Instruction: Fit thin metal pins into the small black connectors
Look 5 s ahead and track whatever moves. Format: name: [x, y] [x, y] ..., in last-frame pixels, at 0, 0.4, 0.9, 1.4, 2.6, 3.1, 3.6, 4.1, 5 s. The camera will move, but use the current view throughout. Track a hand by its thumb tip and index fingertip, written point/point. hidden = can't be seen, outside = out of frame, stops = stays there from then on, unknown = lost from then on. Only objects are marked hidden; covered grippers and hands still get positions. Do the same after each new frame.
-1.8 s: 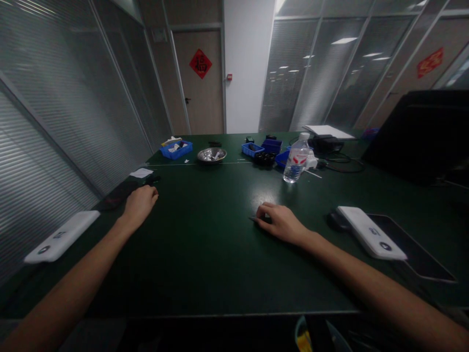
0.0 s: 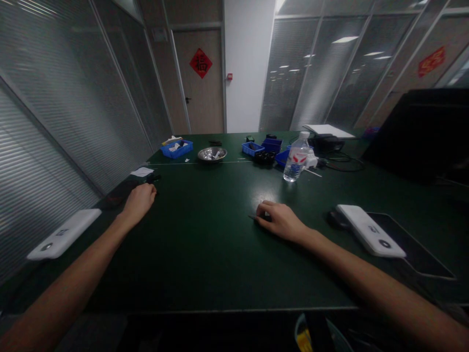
thin metal pin tool: [253, 216] [253, 216] [253, 216] [253, 216] [248, 225] stops
small black connector: hidden hidden hidden [216, 212] [235, 226] [235, 225] [235, 225] [235, 228] [241, 229]
left hand: [155, 194]/[157, 195] [156, 194]/[156, 196] [157, 194]/[157, 195] [212, 214]/[215, 213] [239, 235]/[242, 213] [238, 231]/[244, 217] [236, 230]/[244, 221] [236, 233]/[243, 227] [239, 234]/[245, 227]
right hand: [259, 220]/[259, 219] [259, 220]/[259, 219] [259, 220]/[259, 219] [258, 221]/[259, 219] [252, 226]/[253, 225] [251, 228]/[251, 226] [249, 227]/[248, 226] [247, 230]/[246, 229] [246, 232]/[246, 232]

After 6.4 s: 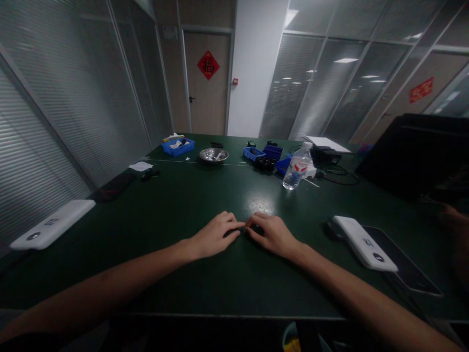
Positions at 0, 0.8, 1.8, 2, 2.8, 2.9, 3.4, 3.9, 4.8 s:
thin metal pin tool: [247, 227] [254, 222] [257, 212] [255, 213] stops
small black connector: [240, 230] [237, 233] [235, 235] [235, 235] [216, 215] [193, 200] [145, 189] hidden hidden
left hand: [241, 234]/[250, 227] [238, 228]/[245, 224] [223, 206]/[230, 205] [229, 214]/[230, 214] [215, 218]/[221, 213] [192, 204]/[197, 197] [149, 190]/[151, 189] stops
right hand: [249, 231]/[248, 230] [259, 224]/[260, 225] [260, 217]/[259, 213] [259, 219]/[257, 214] stops

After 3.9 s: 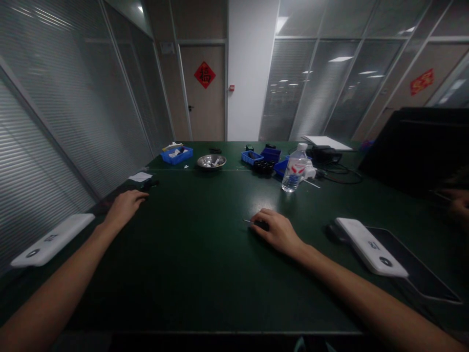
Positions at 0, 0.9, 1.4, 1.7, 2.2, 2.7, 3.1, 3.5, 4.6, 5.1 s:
thin metal pin tool: [250, 222] [248, 221] [248, 221] [250, 216] [248, 217] [249, 217] [250, 215] [249, 216] [243, 234] [242, 234]
right hand: [255, 227]/[253, 224] [255, 227]/[252, 224] [254, 227]/[252, 223] [253, 218]/[250, 219] [252, 220]/[249, 221] [252, 218]/[250, 222] [252, 219]/[250, 222] [253, 216]/[250, 221] [249, 239]/[247, 237] [248, 239]/[246, 238]

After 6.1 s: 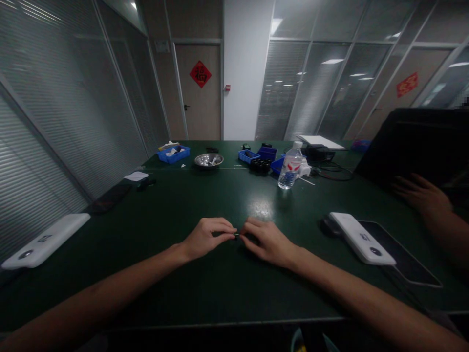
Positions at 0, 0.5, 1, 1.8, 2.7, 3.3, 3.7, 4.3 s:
small black connector: [237, 235] [236, 230] [236, 232] [236, 232] [236, 230] [228, 231] stops
left hand: [234, 237]/[240, 233] [234, 232]/[238, 229] [234, 236]/[237, 229] [235, 236]/[237, 227] [237, 230]/[238, 224] [230, 237]/[232, 232] [229, 239]/[232, 233] [227, 235]/[240, 232]
right hand: [243, 239]/[241, 238] [242, 232]/[240, 232] [243, 234]/[237, 232] [243, 234]/[238, 234] [244, 234]/[236, 231] [246, 234]/[234, 227] [249, 235]/[235, 228] [250, 227]/[242, 220]

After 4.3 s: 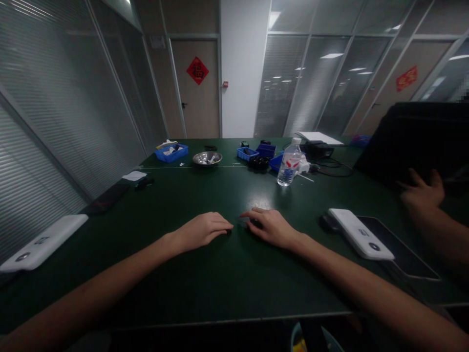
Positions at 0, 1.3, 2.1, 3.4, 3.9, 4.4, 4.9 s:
small black connector: [230, 230] [142, 198] hidden hidden hidden hidden hidden
left hand: [226, 234]/[239, 230] [147, 198]/[147, 197] [142, 199]/[145, 198] [145, 198]/[149, 196] [145, 197]/[147, 196] stops

